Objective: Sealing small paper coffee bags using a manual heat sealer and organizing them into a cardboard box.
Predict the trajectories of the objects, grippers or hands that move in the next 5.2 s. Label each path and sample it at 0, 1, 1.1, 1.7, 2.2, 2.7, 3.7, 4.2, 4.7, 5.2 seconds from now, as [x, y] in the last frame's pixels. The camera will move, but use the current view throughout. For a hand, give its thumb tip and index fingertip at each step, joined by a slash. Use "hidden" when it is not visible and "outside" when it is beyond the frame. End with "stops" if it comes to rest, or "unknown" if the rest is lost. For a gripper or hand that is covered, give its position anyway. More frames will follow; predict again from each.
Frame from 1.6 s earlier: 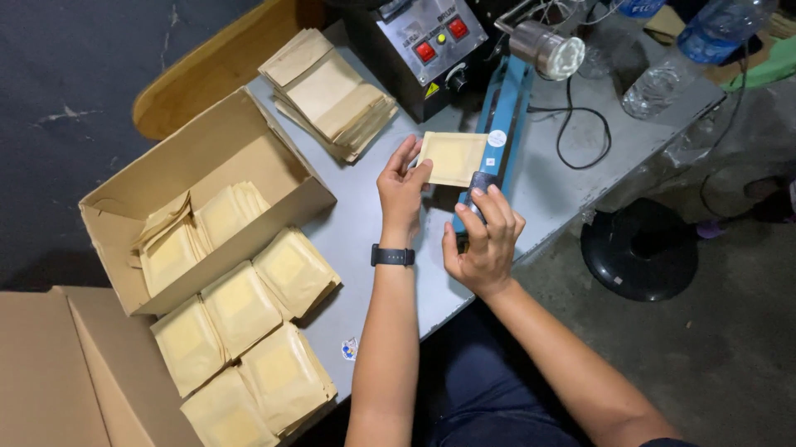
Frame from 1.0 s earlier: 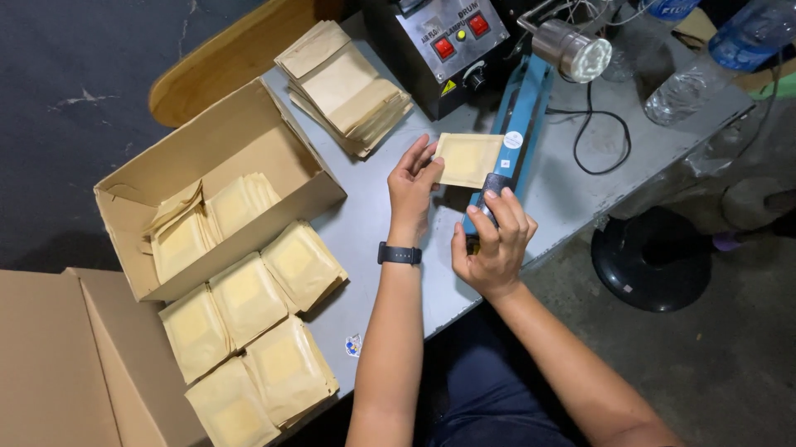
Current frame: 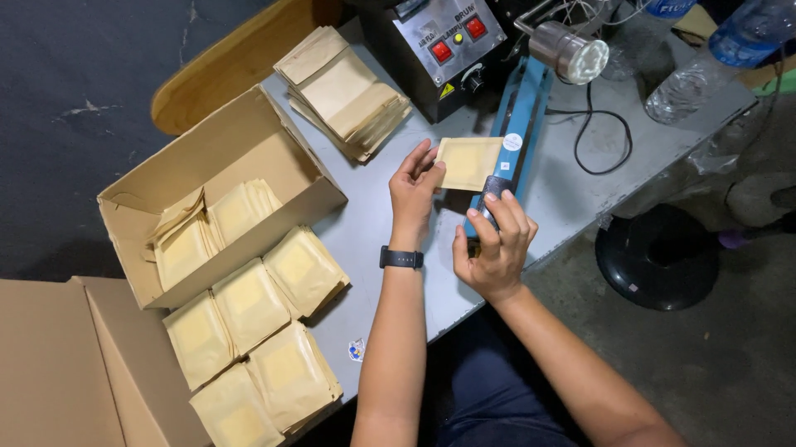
blue heat sealer with hinged arm: [509, 153] [509, 154] [508, 152] [512, 148] [521, 133] stops
small kraft paper coffee bag: [468, 163] [468, 164] [467, 163] [447, 152] [408, 249] [404, 348] [378, 255] [356, 237] stops
left hand: [444, 165]/[428, 143] [443, 166]/[427, 143] [445, 167]/[428, 142] [427, 171]/[408, 150] [397, 290]/[380, 273] [368, 335]/[375, 336] [341, 322]/[357, 320] [365, 346]/[371, 343] [207, 286]/[212, 278] [178, 226]/[179, 225]
right hand: [460, 226]/[468, 209] [461, 227]/[469, 210] [461, 229]/[468, 210] [458, 242]/[479, 204] [430, 276]/[475, 230] [388, 316]/[396, 324] [372, 226]/[377, 203] [362, 276]/[354, 248] [356, 279]/[349, 248] [352, 282]/[348, 245]

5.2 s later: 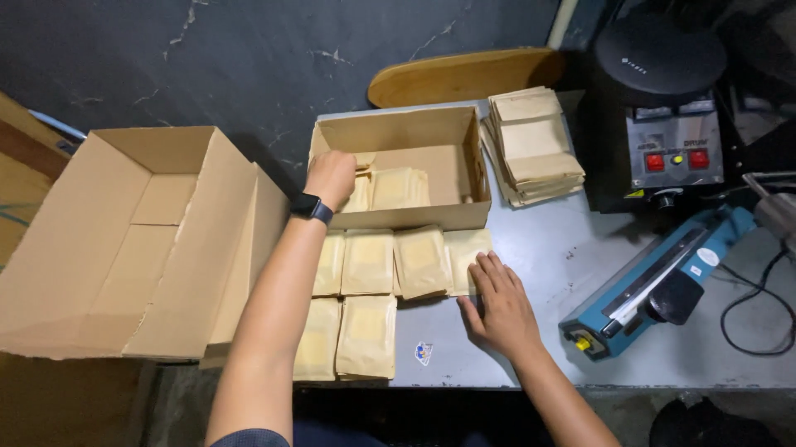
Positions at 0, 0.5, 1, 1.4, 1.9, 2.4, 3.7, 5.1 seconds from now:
blue heat sealer with hinged arm: [695, 271] [695, 271] [695, 271] [695, 271] [695, 271] [695, 271] [684, 274] [675, 278]
small kraft paper coffee bag: [357, 163] [347, 141] [429, 304] [468, 385] [491, 400] [553, 356] [609, 256] [625, 254]
left hand: [347, 174]/[347, 173] [342, 144]/[331, 140] [423, 282]/[432, 280] [480, 363]/[482, 367] [500, 372]/[500, 378] [526, 353]/[517, 320] [609, 241]/[589, 213] [627, 241]/[613, 208]
right hand: [458, 298]/[471, 268] [458, 299]/[475, 267] [476, 292]/[487, 271] [472, 372]/[468, 375] [491, 394]/[520, 424] [564, 363]/[548, 413] [600, 316]/[645, 301] [593, 320]/[630, 305]

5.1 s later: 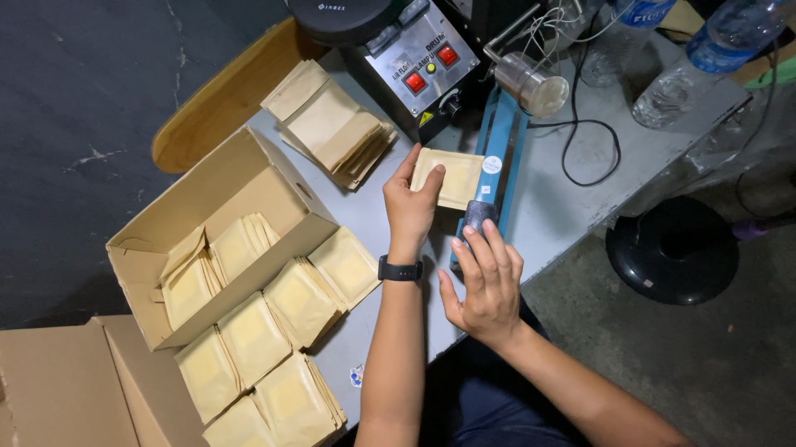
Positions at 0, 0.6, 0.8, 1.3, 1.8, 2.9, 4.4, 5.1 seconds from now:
small kraft paper coffee bag: [448, 178] [448, 179] [448, 181] [446, 182] [445, 182] [447, 179] [423, 178] [438, 171]
left hand: [438, 168]/[415, 143] [439, 168]/[416, 145] [438, 172]/[416, 147] [435, 183]/[412, 153] [430, 184]/[408, 153] [437, 183]/[412, 153] [410, 187]/[396, 166] [422, 182]/[417, 176]

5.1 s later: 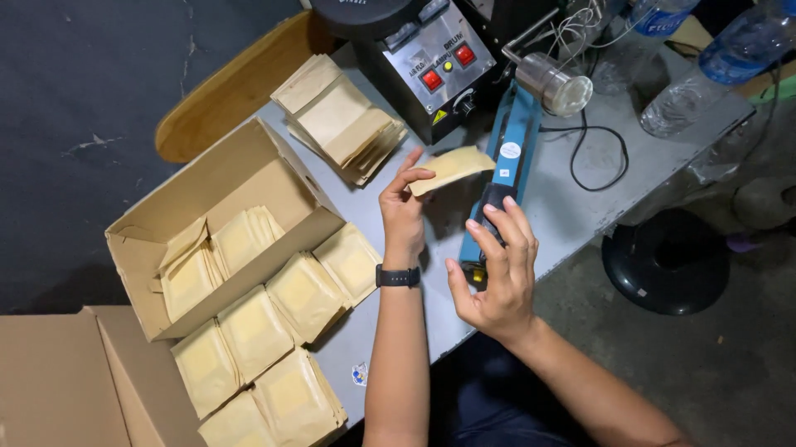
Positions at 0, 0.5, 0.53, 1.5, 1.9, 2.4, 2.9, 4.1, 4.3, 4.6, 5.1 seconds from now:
blue heat sealer with hinged arm: [507, 163] [507, 164] [507, 165] [503, 175] stops
small kraft paper coffee bag: [451, 170] [461, 167] [461, 167] [461, 178] [461, 177] [461, 178] stops
left hand: [435, 181]/[430, 174] [444, 198]/[448, 171] [443, 199]/[448, 170] [443, 187]/[430, 152] [444, 178]/[436, 154] [444, 178]/[435, 153] [444, 178]/[437, 151] [446, 181]/[431, 158] stops
right hand: [448, 258]/[469, 223] [449, 259]/[469, 225] [449, 259]/[468, 225] [454, 267]/[466, 240] stops

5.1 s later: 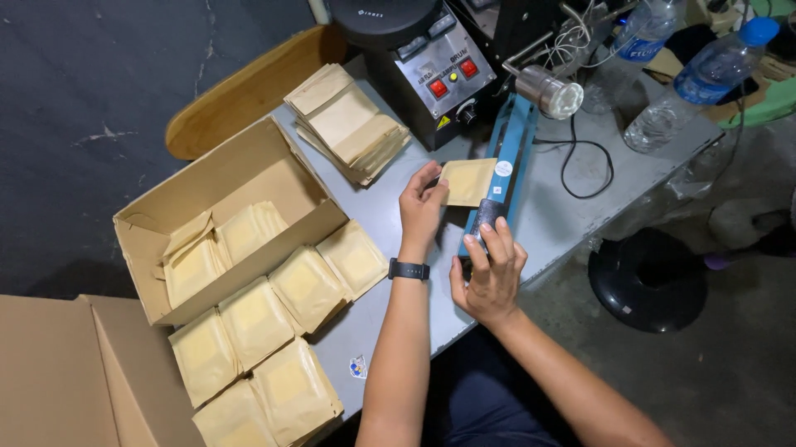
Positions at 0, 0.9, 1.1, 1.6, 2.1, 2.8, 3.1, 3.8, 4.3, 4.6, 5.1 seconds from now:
blue heat sealer with hinged arm: [500, 180] [502, 179] [502, 180] [503, 180] [501, 182] [511, 168] stops
small kraft paper coffee bag: [466, 181] [468, 183] [468, 183] [468, 183] [461, 181] [416, 303] [404, 367] [381, 387] [378, 273] [351, 264] [348, 259]
left hand: [445, 183]/[433, 164] [444, 183]/[435, 167] [441, 181]/[436, 168] [438, 181]/[434, 169] [445, 184]/[420, 166] [404, 330]/[392, 311] [401, 380]/[391, 364] [350, 397]/[358, 386] [336, 377]/[337, 368] [304, 366]/[306, 357] [163, 251]/[165, 242]
right hand: [457, 257]/[464, 236] [461, 258]/[466, 237] [461, 258]/[466, 238] [461, 258]/[467, 238] [459, 269]/[466, 239] [447, 316]/[482, 262] [417, 332]/[416, 339] [398, 380]/[387, 382] [386, 261]/[403, 272] [363, 248]/[371, 225] [378, 256]/[383, 243]

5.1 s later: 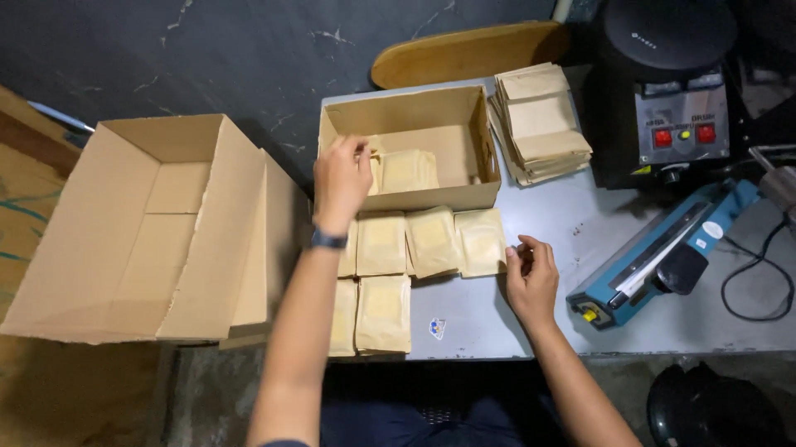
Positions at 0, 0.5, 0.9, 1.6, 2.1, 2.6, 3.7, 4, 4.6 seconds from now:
blue heat sealer with hinged arm: [700, 245] [700, 245] [700, 245] [700, 245] [700, 245] [700, 245] [694, 250] [687, 252] [684, 252]
small kraft paper coffee bag: hidden [365, 148] [401, 117] [550, 238] [566, 283] [581, 254] [630, 219] stops
left hand: [364, 150]/[367, 144] [361, 152]/[361, 152] [378, 101]/[378, 103] [549, 242]/[546, 241] [601, 264]/[602, 256] [564, 246]/[547, 218] [633, 202]/[612, 190] stops
right hand: [514, 249]/[522, 240] [520, 246]/[524, 240] [525, 246]/[527, 239] [529, 260]/[554, 257] [568, 280]/[572, 301] [596, 287]/[582, 288] [629, 286]/[668, 269] [623, 288]/[658, 271] [620, 287]/[654, 271]

